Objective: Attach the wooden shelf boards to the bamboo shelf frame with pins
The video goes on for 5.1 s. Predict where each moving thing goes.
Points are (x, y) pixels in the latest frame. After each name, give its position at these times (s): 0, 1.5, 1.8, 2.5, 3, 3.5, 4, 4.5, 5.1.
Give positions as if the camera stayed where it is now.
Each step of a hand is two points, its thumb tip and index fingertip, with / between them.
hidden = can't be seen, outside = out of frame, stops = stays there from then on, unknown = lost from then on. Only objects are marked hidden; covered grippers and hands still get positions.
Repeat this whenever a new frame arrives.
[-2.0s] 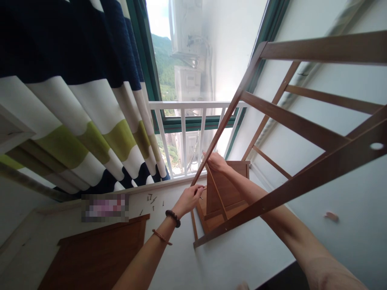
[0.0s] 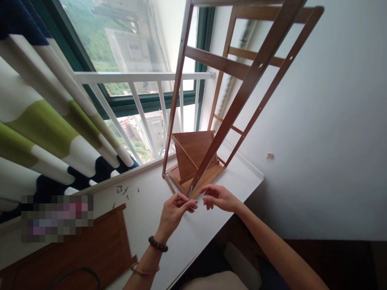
wooden shelf board: (193, 155) (193, 155) (193, 157) (201, 157) (199, 152) (193, 157) (202, 157) stops
bamboo shelf frame: (229, 113) (229, 113) (229, 113) (229, 96) (212, 93) (194, 99) (216, 98) (222, 96) (222, 96)
metal hex key: (190, 192) (237, 170) hidden hidden hidden hidden hidden hidden hidden
left hand: (194, 203)/(187, 204) (215, 178)/(211, 177) (207, 168)/(205, 171) (207, 168)/(205, 170) (204, 162)/(200, 162) (201, 169)/(197, 170) (208, 169)/(202, 168) (209, 168)/(205, 168) (209, 169)/(206, 169)
right hand: (206, 200)/(202, 197) (235, 172)/(234, 173) (231, 161)/(230, 161) (247, 138)/(237, 136) (239, 134)/(235, 131) (238, 136)/(234, 139) (242, 142)/(243, 141) (230, 141)/(223, 147) (214, 128)/(207, 129)

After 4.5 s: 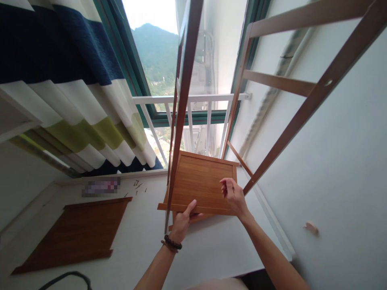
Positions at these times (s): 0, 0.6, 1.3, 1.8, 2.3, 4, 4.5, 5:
wooden shelf board: (203, 184) (202, 185) (205, 190) (202, 189) (198, 188) (200, 183) (191, 183) (194, 179)
bamboo shelf frame: (227, 125) (227, 125) (227, 125) (229, 125) (206, 125) (200, 131) (192, 130) (190, 130)
left hand: (195, 203)/(194, 199) (196, 204)/(194, 201) (187, 225)/(192, 221) (161, 152)/(170, 157) (153, 153)/(159, 165) (150, 169)/(151, 166) (159, 225)/(158, 205) (163, 215)/(159, 199)
right hand: (229, 182)/(221, 185) (218, 157)/(214, 155) (203, 152)/(205, 159) unknown

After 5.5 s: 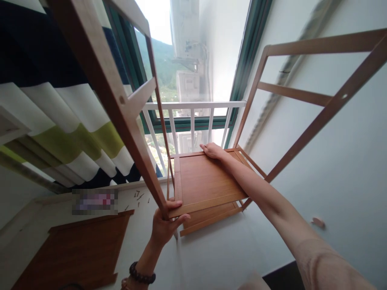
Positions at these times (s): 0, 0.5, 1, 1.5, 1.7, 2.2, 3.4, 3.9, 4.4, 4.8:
wooden shelf board: (207, 179) (201, 180) (204, 181) (207, 181) (208, 181) (211, 178) (216, 174) stops
bamboo shelf frame: (206, 133) (198, 136) (200, 137) (202, 135) (202, 134) (200, 136) (202, 141) (195, 142) stops
left hand: (186, 215)/(178, 206) (180, 212)/(173, 206) (184, 211)/(176, 206) (186, 209)/(177, 204) (187, 208)/(178, 203) (185, 210)/(174, 204) (179, 218)/(171, 206) (226, 209)/(225, 204) (234, 185)/(234, 184) (235, 184)/(230, 183)
right hand: (199, 145)/(204, 153) (198, 141)/(200, 152) (222, 147)/(218, 152) (259, 194)/(256, 204) (255, 194)/(253, 206) (254, 187)/(260, 197) (255, 182)/(261, 192) (255, 182)/(260, 192) (257, 183)/(261, 193) (277, 186)/(271, 179)

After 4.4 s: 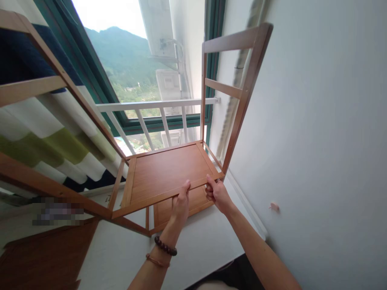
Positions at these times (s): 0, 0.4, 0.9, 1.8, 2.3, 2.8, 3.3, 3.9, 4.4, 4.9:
metal hex key: hidden hidden hidden (221, 201) (230, 194) stops
small metal screw pin: hidden hidden (225, 176) hidden hidden (219, 201) (225, 179) (226, 171) stops
right hand: (207, 177)/(214, 187) (229, 179)/(229, 172) (223, 178)/(219, 171) (224, 204)/(223, 202) (225, 199)/(225, 193) (220, 201)/(220, 200) (229, 177)/(227, 178) (231, 170)/(228, 171) stops

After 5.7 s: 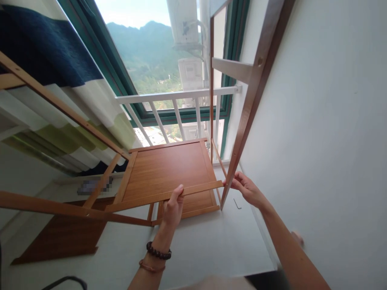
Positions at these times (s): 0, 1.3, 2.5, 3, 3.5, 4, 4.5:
left hand: (180, 186)/(177, 180) (182, 186)/(179, 180) (183, 186)/(182, 186) (184, 185)/(181, 181) stops

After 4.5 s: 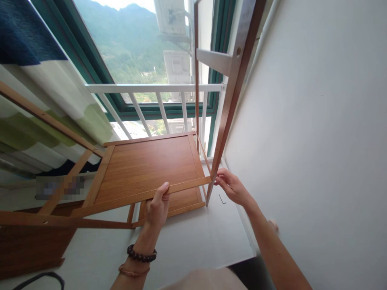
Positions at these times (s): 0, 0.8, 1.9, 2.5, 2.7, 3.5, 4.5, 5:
left hand: (166, 184)/(160, 179) (165, 184)/(162, 179) (168, 185)/(167, 184) (166, 185)/(164, 182) (166, 185)/(165, 185) (167, 185)/(162, 182) (178, 185)/(175, 182) (177, 185)/(174, 184)
right hand: (217, 179)/(214, 180) (217, 177)/(215, 184) (217, 179)/(214, 181) (216, 178)/(214, 186) (217, 178)/(213, 178) (214, 185)/(213, 180) (219, 197)/(222, 194) (223, 192)/(220, 194)

